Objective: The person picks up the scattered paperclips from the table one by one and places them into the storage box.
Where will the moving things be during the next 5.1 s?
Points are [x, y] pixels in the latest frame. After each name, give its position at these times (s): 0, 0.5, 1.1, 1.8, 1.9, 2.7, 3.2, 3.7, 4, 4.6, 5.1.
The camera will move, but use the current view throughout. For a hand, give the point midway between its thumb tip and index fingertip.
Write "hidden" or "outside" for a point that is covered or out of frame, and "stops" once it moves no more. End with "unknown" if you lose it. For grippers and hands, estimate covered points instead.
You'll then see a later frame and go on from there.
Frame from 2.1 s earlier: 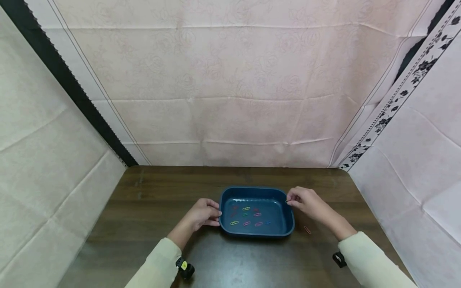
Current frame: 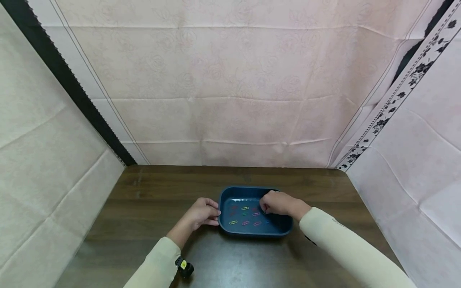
right hand: [263, 213] [263, 215] [263, 213] [264, 207] [265, 206] [282, 204] [291, 208] [300, 216] [303, 221] [303, 228] [303, 229]

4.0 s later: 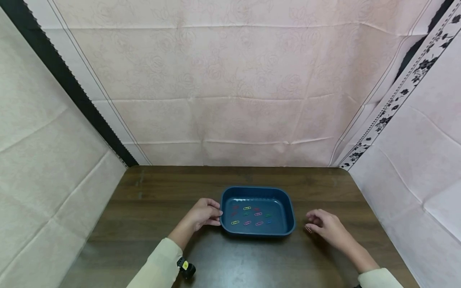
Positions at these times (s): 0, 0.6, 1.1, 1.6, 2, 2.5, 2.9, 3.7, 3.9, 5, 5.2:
pink paperclip: [308, 230] [308, 229] [307, 229] [306, 228] [306, 227] [305, 220] [302, 212] [284, 201] [282, 201] [266, 206] [266, 206]
right hand: [305, 221] [305, 228] [306, 229] [306, 229] [306, 229] [305, 220] [302, 212] [284, 201] [281, 201] [266, 205] [265, 207]

